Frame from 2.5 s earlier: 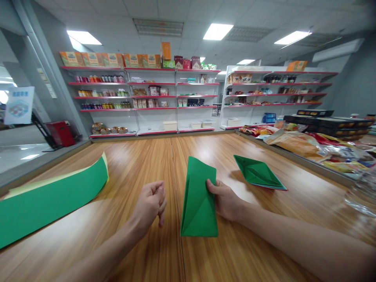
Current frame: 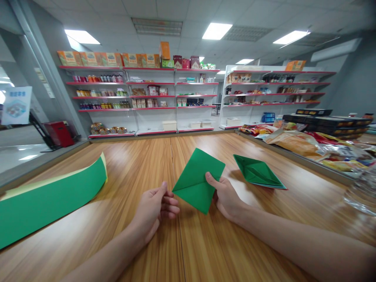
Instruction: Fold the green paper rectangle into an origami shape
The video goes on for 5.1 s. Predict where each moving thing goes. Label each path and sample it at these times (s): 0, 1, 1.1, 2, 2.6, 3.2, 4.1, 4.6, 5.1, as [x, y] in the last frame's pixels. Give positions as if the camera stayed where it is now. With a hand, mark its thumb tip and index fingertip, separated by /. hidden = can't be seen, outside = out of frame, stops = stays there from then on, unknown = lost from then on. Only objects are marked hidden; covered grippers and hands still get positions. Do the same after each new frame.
folded green paper: [199, 180] [186, 216] [189, 218] [186, 224] [185, 226] [179, 201] [180, 213] [177, 232] [180, 193]
left hand: [171, 184]/[173, 197] [177, 188]/[177, 197] [176, 186]/[179, 197] [171, 184]/[172, 198] [175, 185]/[178, 189] [177, 181]/[176, 194] [179, 185]/[174, 201] [190, 194]/[186, 211] [188, 191]/[188, 201]
right hand: [206, 173]/[201, 175] [192, 203]/[185, 203] [193, 203]/[186, 203] [192, 204]/[181, 202] [199, 211]/[178, 191] [191, 227]/[185, 186] [189, 211]/[182, 193] [192, 199]/[185, 193] [195, 192]/[193, 182]

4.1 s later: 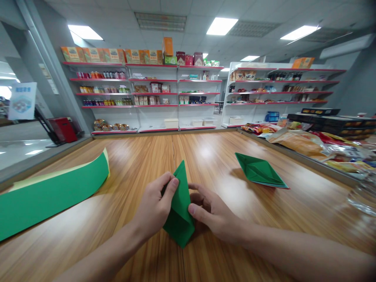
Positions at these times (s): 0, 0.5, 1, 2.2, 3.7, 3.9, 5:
folded green paper: [180, 208] [177, 226] [181, 188] [176, 190] [174, 204] [175, 208] [180, 201]
left hand: [180, 180]/[175, 196] [191, 189]/[187, 206] [189, 187]/[188, 196] [184, 187]/[181, 202] [184, 190]/[177, 195] [183, 188]/[178, 202] [178, 187]/[175, 202]
right hand: [189, 207]/[182, 189] [192, 195]/[186, 188] [196, 188]/[195, 178] [200, 182]/[191, 190] [197, 184]/[193, 198] [196, 186]/[193, 201] [201, 189]/[197, 205]

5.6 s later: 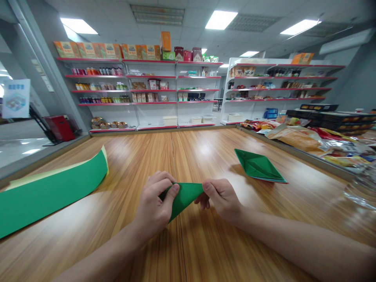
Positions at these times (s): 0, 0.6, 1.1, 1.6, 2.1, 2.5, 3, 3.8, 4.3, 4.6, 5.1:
left hand: [178, 184]/[176, 199] [179, 185]/[178, 201] [180, 185]/[179, 202] [185, 183]/[181, 197] [182, 181]/[181, 196] [181, 182]/[178, 198] [183, 182]/[183, 196] [179, 183]/[180, 199] [178, 183]/[179, 198] [178, 182]/[178, 199] [179, 183]/[178, 202]
right hand: [203, 183]/[198, 201] [201, 188]/[199, 204] [205, 183]/[200, 206] [209, 177]/[204, 198] [202, 182]/[198, 195] [202, 179]/[203, 203] [202, 177]/[201, 196] [208, 173]/[194, 180] [208, 176]/[201, 196] [205, 180]/[199, 198] [209, 177]/[203, 198]

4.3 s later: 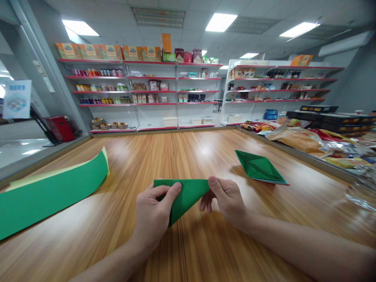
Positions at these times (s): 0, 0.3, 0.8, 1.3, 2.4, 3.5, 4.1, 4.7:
left hand: [180, 184]/[180, 200] [179, 184]/[179, 201] [180, 184]/[179, 204] [180, 184]/[181, 203] [182, 186]/[182, 205] [183, 184]/[178, 190] [183, 183]/[178, 192] [182, 183]/[176, 195]
right hand: [209, 177]/[202, 198] [207, 182]/[201, 199] [210, 179]/[205, 200] [202, 187]/[199, 207] stops

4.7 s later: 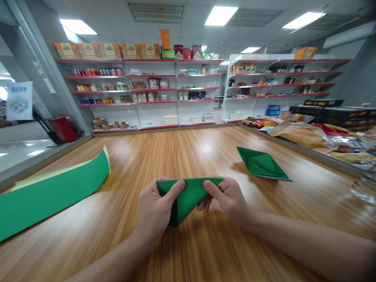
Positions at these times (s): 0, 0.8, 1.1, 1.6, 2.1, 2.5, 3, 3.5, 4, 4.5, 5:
folded green paper: [185, 197] [186, 198] [186, 198] [185, 200] [186, 200] [186, 201] [187, 201] [191, 203] [188, 198] [186, 194] [185, 193]
left hand: [183, 181]/[177, 193] [184, 182]/[179, 192] [183, 181]/[177, 191] [182, 181]/[175, 190] [184, 183]/[175, 191] [184, 182]/[175, 192] [185, 182]/[176, 191] [186, 182]/[179, 192] [183, 178]/[179, 189] [181, 176]/[179, 186] [180, 175]/[180, 184]
right hand: [205, 183]/[199, 202] [206, 181]/[200, 203] [206, 179]/[200, 204] [202, 185]/[200, 215] [199, 189]/[200, 220] [196, 192]/[199, 225] [194, 197]/[201, 227] [191, 210]/[206, 241] [188, 210]/[201, 241] [185, 215]/[202, 243] [187, 224]/[205, 244]

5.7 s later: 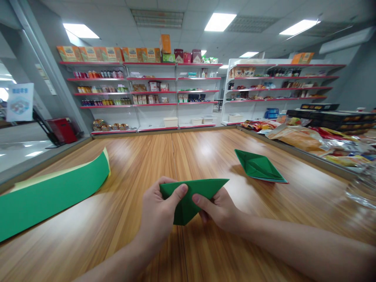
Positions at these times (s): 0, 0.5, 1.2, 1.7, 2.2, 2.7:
folded green paper: [189, 197] [195, 223] [194, 251] [190, 255] [189, 255] [181, 255]
left hand: [186, 183]/[180, 191] [192, 195]/[192, 204] [191, 189]/[185, 204] [185, 185]/[181, 205] [182, 182]/[178, 202] [179, 181]/[177, 200]
right hand: [194, 197]/[195, 205] [197, 187]/[202, 203] [178, 214]/[202, 228] [181, 221]/[207, 235] [181, 225]/[209, 237] [181, 235]/[212, 243]

